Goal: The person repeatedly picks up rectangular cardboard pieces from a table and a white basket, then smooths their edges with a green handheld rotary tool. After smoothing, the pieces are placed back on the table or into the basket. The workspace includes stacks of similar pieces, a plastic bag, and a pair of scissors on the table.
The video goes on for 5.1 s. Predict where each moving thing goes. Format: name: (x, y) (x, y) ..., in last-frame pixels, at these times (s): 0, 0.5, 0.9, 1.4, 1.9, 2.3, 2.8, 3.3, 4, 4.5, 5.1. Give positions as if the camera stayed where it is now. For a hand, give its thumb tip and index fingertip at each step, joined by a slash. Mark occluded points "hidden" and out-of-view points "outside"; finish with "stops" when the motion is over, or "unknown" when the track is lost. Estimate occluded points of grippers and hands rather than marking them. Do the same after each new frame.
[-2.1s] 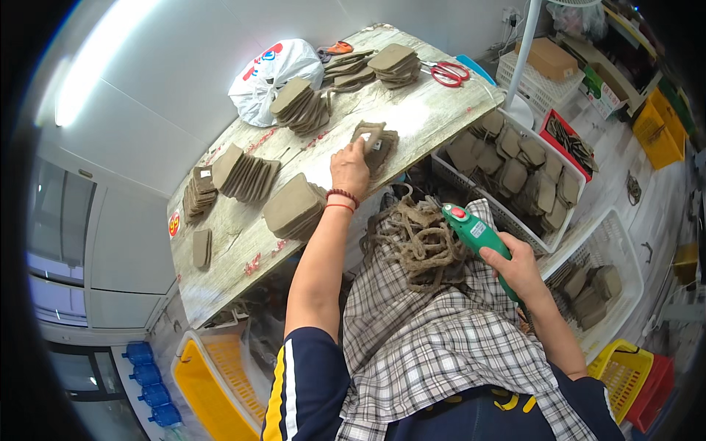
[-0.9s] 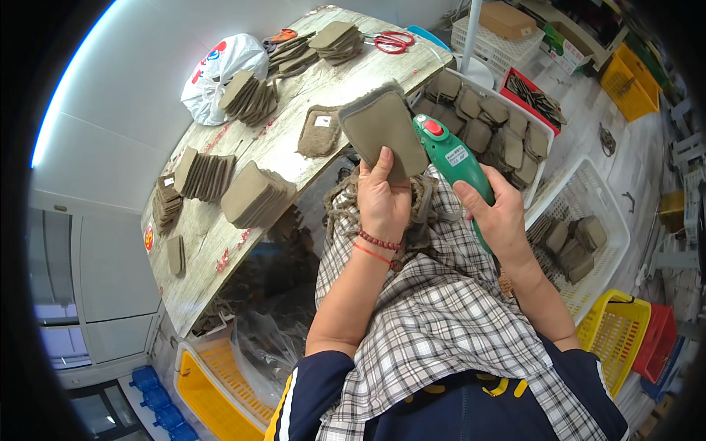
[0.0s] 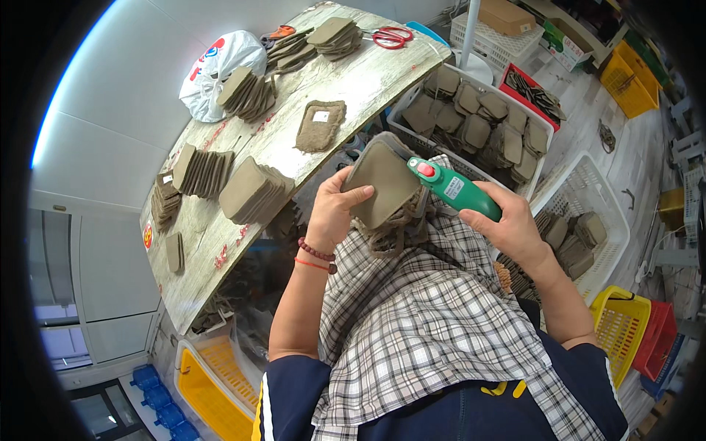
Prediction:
green electric cutter: (456, 190) (451, 193) (440, 203) (414, 203) (397, 193) (390, 200) (409, 172) (442, 180) (445, 173) (451, 169) (468, 162)
olive rectangular pad: (383, 180) (366, 200) (357, 206) (368, 228) (288, 211) (299, 213) (239, 183) stops
olive rectangular pad: (320, 126) (320, 126) (320, 126) (320, 126) (320, 126) (320, 126) (320, 126) (322, 119) (331, 110) (364, 115) (387, 151)
left hand: (371, 188)/(370, 166) (354, 194)/(352, 179) (349, 190)/(345, 180) (367, 215)/(364, 172) (280, 198)/(258, 158) (294, 198)/(274, 155) (224, 183)/(211, 175) (333, 137)/(318, 118) (338, 122)/(331, 112) (374, 130)/(364, 118) (393, 167)/(389, 148)
right hand: (462, 215)/(469, 190) (463, 210)/(462, 205) (455, 224)/(455, 211) (431, 224)/(431, 209) (413, 214)/(417, 198) (406, 223)/(408, 200) (420, 193)/(423, 180) (449, 197)/(452, 191) (448, 196)/(454, 184) (454, 192)/(461, 180) (473, 185)/(473, 170)

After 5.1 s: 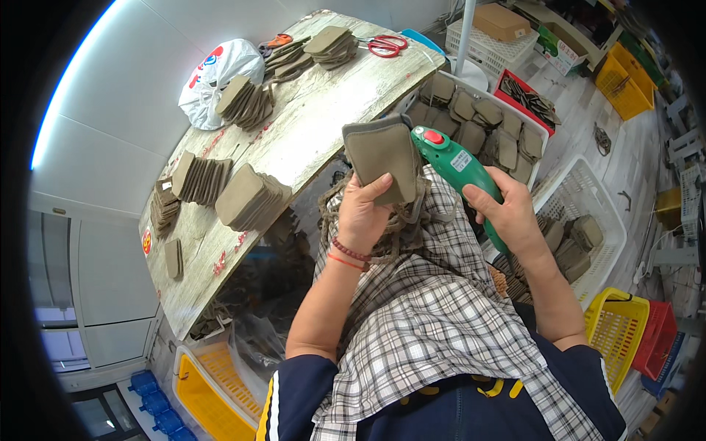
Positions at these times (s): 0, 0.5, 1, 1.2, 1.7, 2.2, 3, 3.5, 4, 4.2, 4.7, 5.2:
green electric cutter: (460, 169) (464, 198) (451, 193) (455, 198) (450, 209) (440, 212) (443, 195) (434, 195) (441, 169) (394, 142) (321, 107) (333, 97)
olive rectangular pad: (381, 160) (384, 183) (389, 204) (368, 200) (357, 210) (379, 227) (338, 161) (356, 159) (224, 193) (229, 191) (241, 197) hidden
stack of smooth-edged olive pads: (254, 200) (254, 200) (254, 200) (254, 200) (254, 200) (254, 200) (254, 200) (254, 200) (254, 200) (254, 200) (252, 204) (267, 178)
left hand: (388, 175)/(383, 156) (373, 196)/(374, 165) (378, 212)/(383, 184) (359, 200)/(356, 185) (349, 195)/(347, 184) (377, 214)/(378, 197) (345, 170)/(335, 157) (365, 167)/(350, 154) (226, 194)/(225, 179) (227, 188)/(227, 182) (240, 199)/(246, 191) (247, 182)/(259, 180)
right hand: (465, 191)/(466, 177) (476, 225)/(481, 197) (461, 215)/(462, 204) (467, 217)/(466, 208) (466, 229)/(462, 218) (457, 233)/(452, 216) (448, 215)/(452, 204) (438, 218)/(444, 204) (445, 186)/(448, 180) (401, 156)/(411, 153) (321, 123)/(332, 103) (301, 141)/(318, 150)

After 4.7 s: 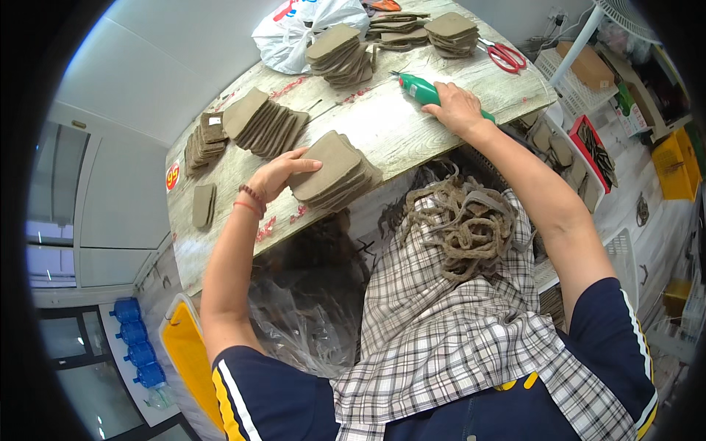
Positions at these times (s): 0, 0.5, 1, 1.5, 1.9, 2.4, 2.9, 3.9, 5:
stack of smooth-edged olive pads: (335, 174) (364, 152) (385, 131) (371, 126) (342, 125) hidden hidden hidden hidden
left hand: (321, 164)/(322, 154) (335, 148)/(343, 148) (333, 146)/(348, 143) (337, 121)/(347, 119) (296, 119)/(301, 125) (320, 109)/(299, 102) (357, 99)/(333, 89) (358, 97)/(335, 91) (558, 163)/(555, 142)
right hand: (423, 110)/(439, 94) (406, 125)/(414, 138) (353, 154)/(401, 112) (332, 127)/(366, 111) (342, 133)/(360, 126) (570, 295)/(557, 304) (566, 290)/(552, 292) (569, 283)/(556, 293) (569, 295)/(558, 298)

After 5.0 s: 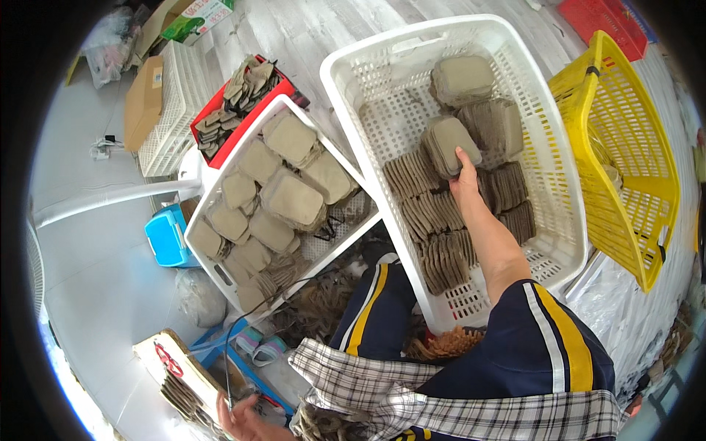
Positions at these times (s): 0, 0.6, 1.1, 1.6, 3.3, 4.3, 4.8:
green electric cutter: (229, 424) (229, 424) (229, 424) (229, 424) outside outside outside
stack of fuzzy-edged olive pads: (451, 147) (447, 145) outside outside stops
left hand: (245, 408)/(224, 397) outside outside outside outside outside outside
right hand: (458, 148)/(461, 151) (476, 153)/(463, 131) outside outside outside/(297, 440) outside outside

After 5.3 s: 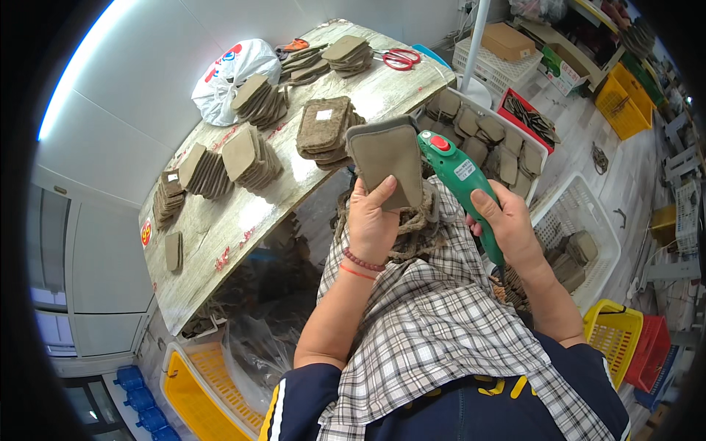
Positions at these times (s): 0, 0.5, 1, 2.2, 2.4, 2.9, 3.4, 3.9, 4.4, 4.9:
green electric cutter: (461, 176) (469, 206) (450, 209) (428, 234) (416, 233) (424, 196) (440, 199) (447, 191) (444, 184) (445, 184)
olive rectangular pad: (386, 162) (382, 189) (389, 216) (368, 248) (368, 255) (233, 229) (232, 223) stops
olive rectangular pad: (323, 123) (323, 123) (323, 123) (323, 123) (323, 123) (323, 123) (326, 120) (312, 103) (337, 121) (363, 129)
left hand: (391, 179)/(382, 160) (370, 201)/(372, 174) (380, 225)/(383, 200) (365, 231)/(364, 222) (363, 241)/(365, 229) (233, 236)/(222, 231) (336, 132)/(309, 119) (302, 128)/(303, 111) (336, 135)/(330, 124) (366, 145)/(359, 133)
right hand: (476, 191)/(467, 199) (481, 225)/(477, 215) (466, 222)/(461, 229) (446, 242)/(446, 248) (435, 242)/(436, 246) (436, 207)/(431, 206) (451, 212)/(448, 212) (455, 205)/(450, 204) (451, 202)/(448, 193) (450, 201)/(449, 192)

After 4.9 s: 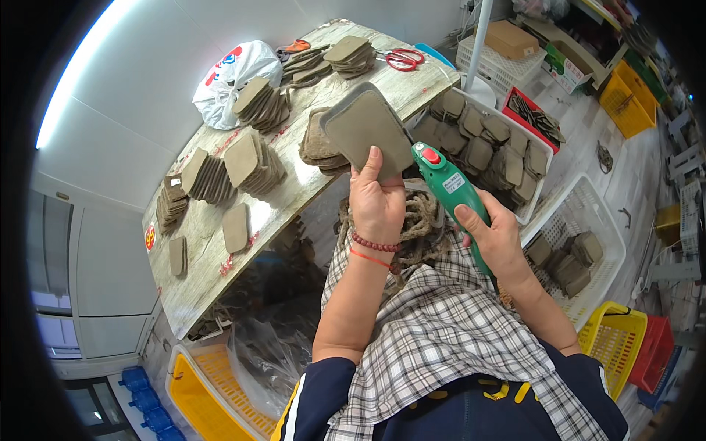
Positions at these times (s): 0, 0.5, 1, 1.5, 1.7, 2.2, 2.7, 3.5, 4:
green electric cutter: (452, 189) (464, 172) (473, 203) (456, 200) (459, 207) (446, 222) (421, 224) (461, 209) (463, 213)
olive rectangular pad: (367, 132) (394, 159) (384, 180) (395, 208) (380, 215) (360, 224) (375, 248) (228, 231) (228, 231)
olive rectangular pad: (320, 135) (320, 135) (320, 135) (320, 135) (320, 135) (320, 135) (320, 135) (320, 135) (332, 126)
left hand: (371, 149)/(364, 136) (398, 178)/(392, 159) (373, 194)/(374, 169) (381, 218)/(384, 192) (368, 215)/(367, 200) (351, 209)/(351, 202) (372, 233)/(374, 220) (284, 183)/(257, 175) (345, 141)/(317, 118)
right hand: (458, 207)/(456, 196) (474, 190)/(467, 188) (485, 225)/(484, 205) (467, 217)/(464, 213) (473, 221)/(469, 222) (460, 236)/(459, 229) (437, 239)/(433, 228) (471, 219)/(468, 222) (473, 224)/(469, 227)

